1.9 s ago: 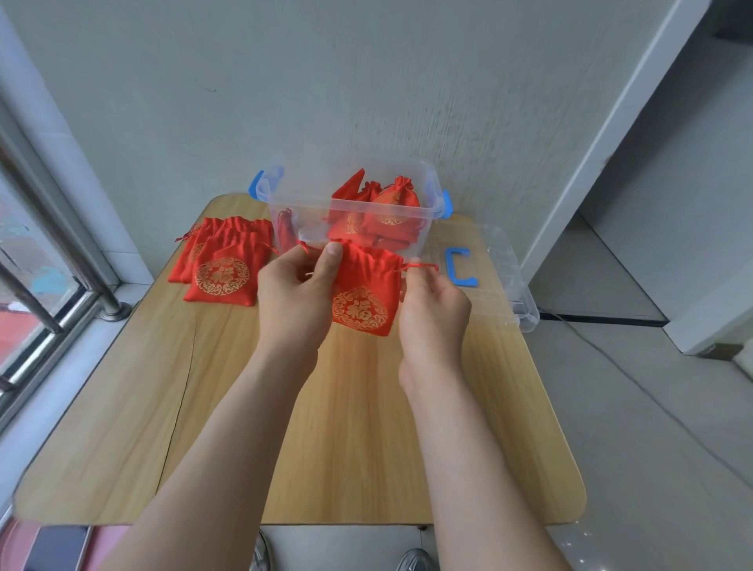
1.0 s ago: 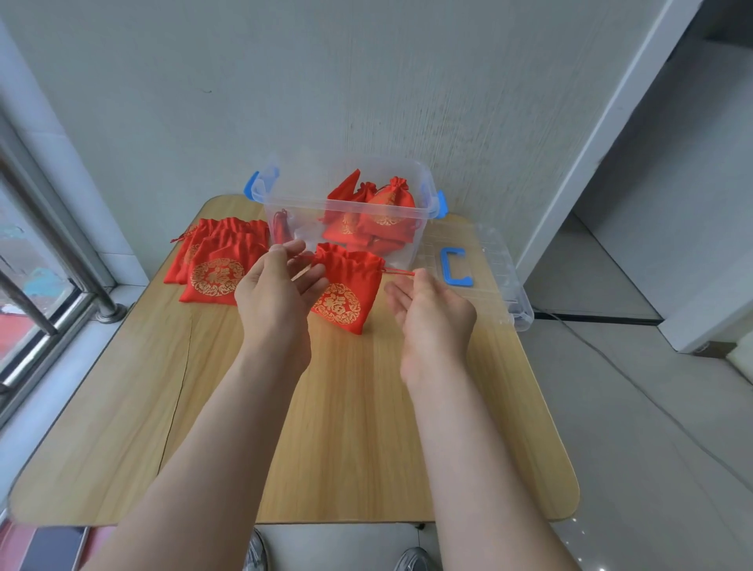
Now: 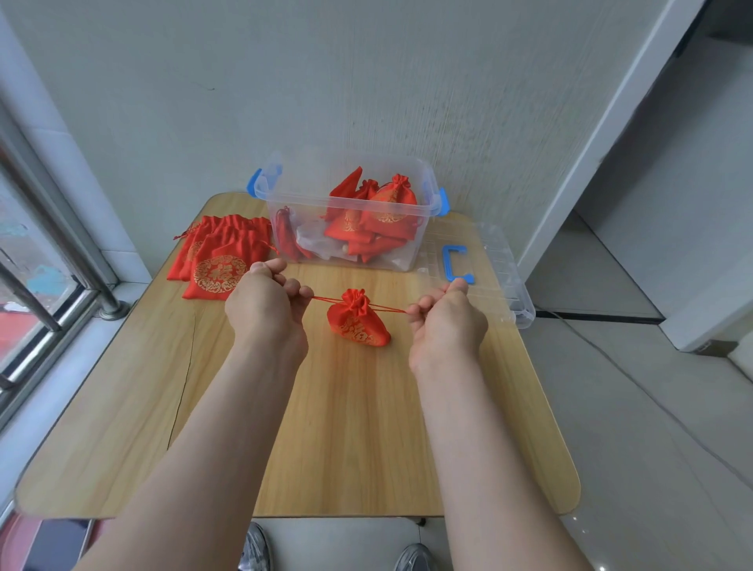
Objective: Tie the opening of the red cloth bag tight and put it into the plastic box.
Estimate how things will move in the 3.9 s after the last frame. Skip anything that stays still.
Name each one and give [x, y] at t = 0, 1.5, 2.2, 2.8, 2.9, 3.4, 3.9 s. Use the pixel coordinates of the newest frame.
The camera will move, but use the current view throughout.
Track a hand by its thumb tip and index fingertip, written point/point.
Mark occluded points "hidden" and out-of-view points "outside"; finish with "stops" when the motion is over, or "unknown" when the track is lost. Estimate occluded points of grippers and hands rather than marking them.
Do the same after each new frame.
red drawstring bag with gold emblem: [358, 321] [355, 362] [354, 358] [349, 358] [354, 351] [354, 344] [357, 345]
left hand: [269, 278]/[284, 266] [369, 316]/[373, 327] [359, 318]/[360, 330] [350, 328]/[358, 335] [349, 334]/[360, 326] [344, 327]/[354, 332] [362, 317]/[360, 326]
right hand: [458, 284]/[435, 287] [370, 296]/[366, 297] [374, 310]/[374, 311] [360, 321]/[351, 314] [364, 316]/[356, 315] [365, 319]/[366, 325] [367, 312]/[368, 313]

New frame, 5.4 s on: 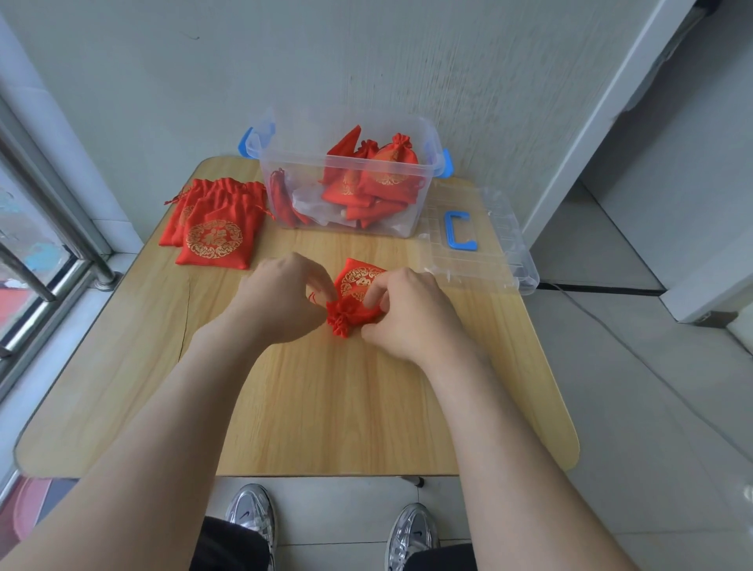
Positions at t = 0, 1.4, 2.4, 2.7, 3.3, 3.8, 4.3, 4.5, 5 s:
left hand: [314, 314]/[338, 305] [343, 296]/[345, 310] [347, 300]/[356, 310] [361, 309]/[365, 310] [354, 319]/[352, 324] [362, 331]/[361, 337] [352, 309]/[355, 318] [348, 306]/[354, 315] [357, 304]/[355, 290]
right hand: [367, 326]/[364, 306] [370, 312]/[359, 314] [363, 302]/[364, 306] [373, 291]/[380, 298] [388, 285]/[387, 298] [385, 290]/[365, 284] [355, 317]/[348, 298] [359, 304]/[347, 298] [374, 293]/[357, 290]

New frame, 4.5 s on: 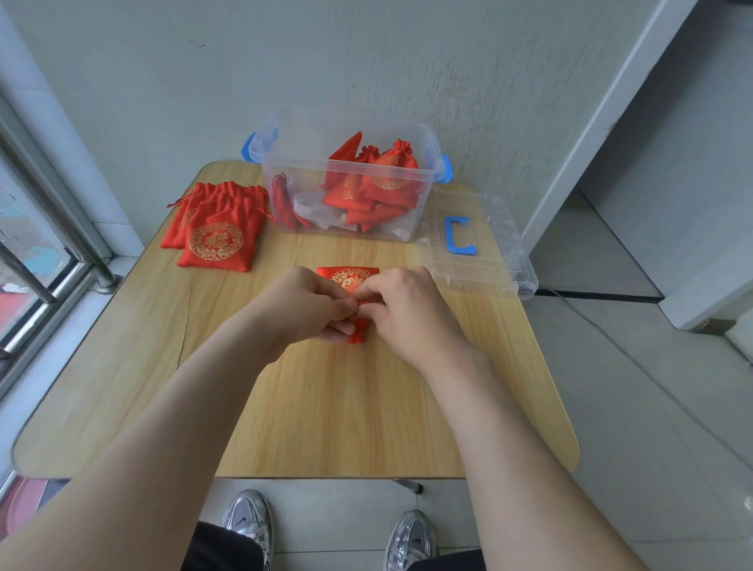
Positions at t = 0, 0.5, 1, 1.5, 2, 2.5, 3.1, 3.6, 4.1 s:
red drawstring bag with gold emblem: [352, 295] [357, 287] [365, 279] [378, 279] [371, 280] [366, 288] [355, 288] [352, 294] [367, 300]
left hand: [349, 308]/[354, 317] [358, 306]/[355, 292] [351, 301]/[354, 280] [363, 294]/[366, 285] [367, 292]/[349, 306] [373, 258]/[359, 289] [337, 263]/[326, 282] [319, 257]/[325, 254] [305, 238]/[312, 246]
right hand: [359, 306]/[347, 300] [375, 295]/[358, 293] [370, 298]/[362, 295] [370, 295]/[368, 290] [369, 305]/[365, 296] [368, 299]/[363, 294] [361, 307]/[363, 314] [350, 313]/[367, 315] [380, 312]/[379, 278]

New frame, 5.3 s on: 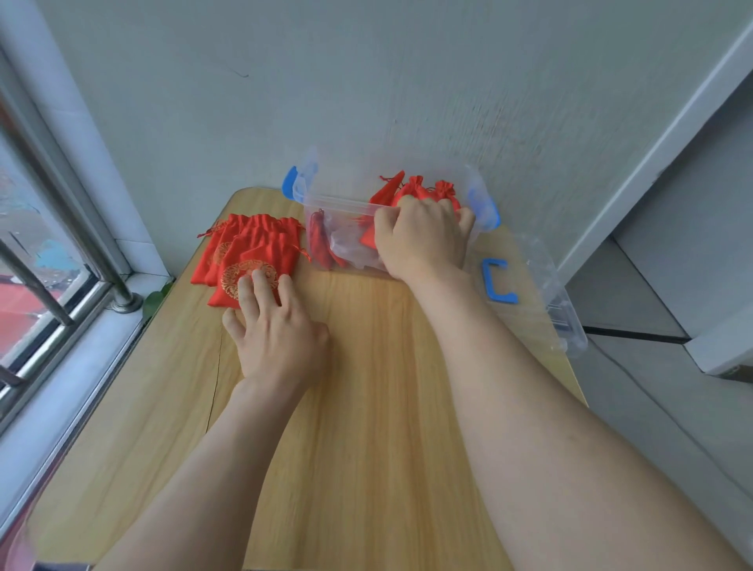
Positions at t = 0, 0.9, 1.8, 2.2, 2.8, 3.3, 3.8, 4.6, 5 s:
red drawstring bag with gold emblem: [251, 274] [352, 406] [419, 303] [411, 300] [413, 316] [421, 316] [418, 332] [419, 368] [426, 355]
left hand: [307, 323]/[281, 280] [332, 356]/[329, 348] [385, 268]/[387, 261] [369, 252]/[379, 249] [369, 270]/[369, 263] [343, 266]/[341, 265] [321, 283]/[317, 280] [418, 307]/[414, 302] [408, 337]/[402, 351]
right hand: [394, 204]/[400, 219] [396, 367]/[409, 354] [445, 288]/[441, 267] [437, 286]/[436, 269] [459, 298]/[449, 303] [504, 286]/[477, 297] [507, 324]/[497, 316] [394, 321]/[387, 333] [418, 319]/[404, 323]

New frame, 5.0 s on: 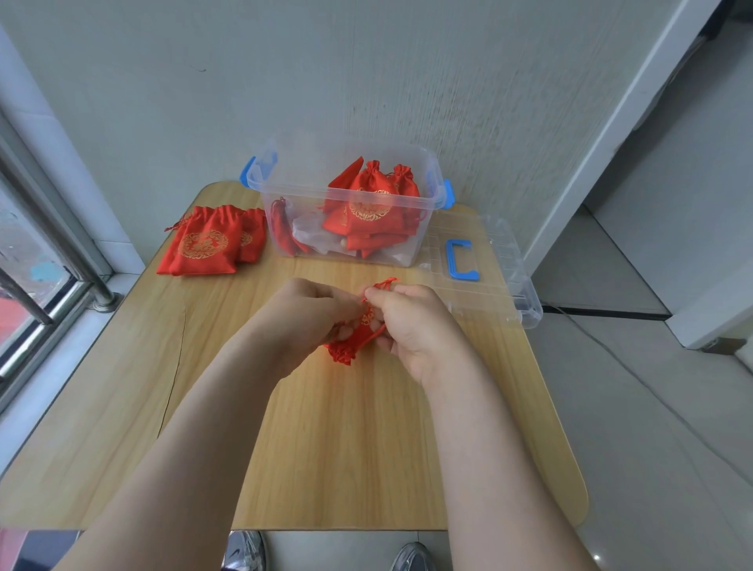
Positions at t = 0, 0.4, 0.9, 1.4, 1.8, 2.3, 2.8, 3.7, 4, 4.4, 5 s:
red drawstring bag with gold emblem: [364, 323] [360, 329] [361, 341] [360, 334] [353, 337] [358, 326] [358, 304] [367, 312] [369, 314] [360, 312] [360, 307]
left hand: [359, 311]/[355, 326] [355, 307]/[354, 319] [370, 331]/[372, 341] [364, 317]/[361, 330] [361, 309]/[363, 327] [353, 328]/[354, 292] [342, 302]/[355, 296] [369, 296]/[363, 307] [355, 283]/[359, 308] [302, 305]/[308, 327] [279, 317]/[282, 313]
right hand: [368, 295]/[354, 299] [389, 298]/[368, 303] [375, 288]/[366, 304] [384, 300]/[381, 276] [349, 327]/[354, 299] [371, 304]/[369, 319] [374, 287]/[359, 303] [384, 285]/[377, 299] [383, 287]/[378, 300] [412, 317]/[413, 322] [420, 339]/[410, 329]

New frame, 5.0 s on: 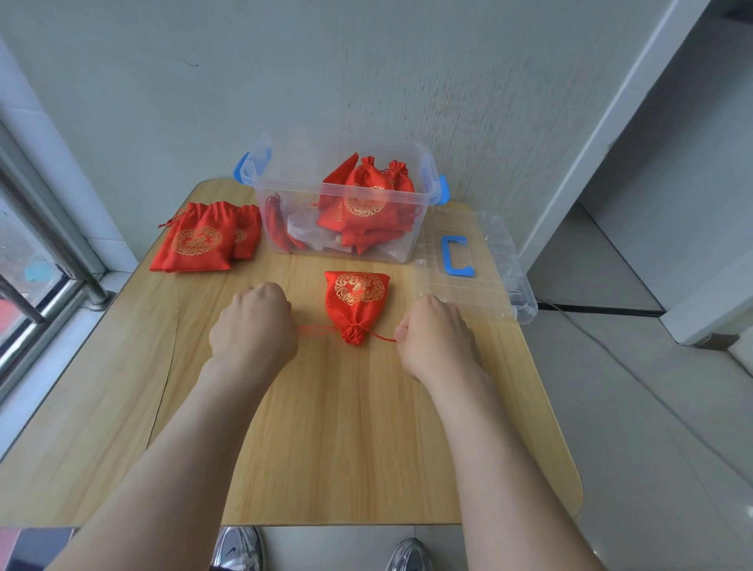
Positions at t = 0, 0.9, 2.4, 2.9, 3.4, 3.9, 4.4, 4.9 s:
red drawstring bag with gold emblem: [355, 303] [355, 324] [351, 387] [352, 387] [351, 398] [354, 392] [346, 394] [344, 398]
left hand: [273, 313]/[276, 309] [318, 341]/[316, 351] [328, 383]/[329, 409] [341, 380]/[354, 401] [348, 395]/[348, 405] [359, 410]/[360, 415] [348, 423]/[347, 427] [348, 432]/[351, 438]
right hand: [415, 334]/[405, 325] [383, 349]/[374, 346] [359, 404]/[347, 404] [360, 385]/[351, 376] [358, 389]/[360, 398] [379, 378]/[371, 392] [377, 374]/[367, 368] [378, 387]/[370, 384]

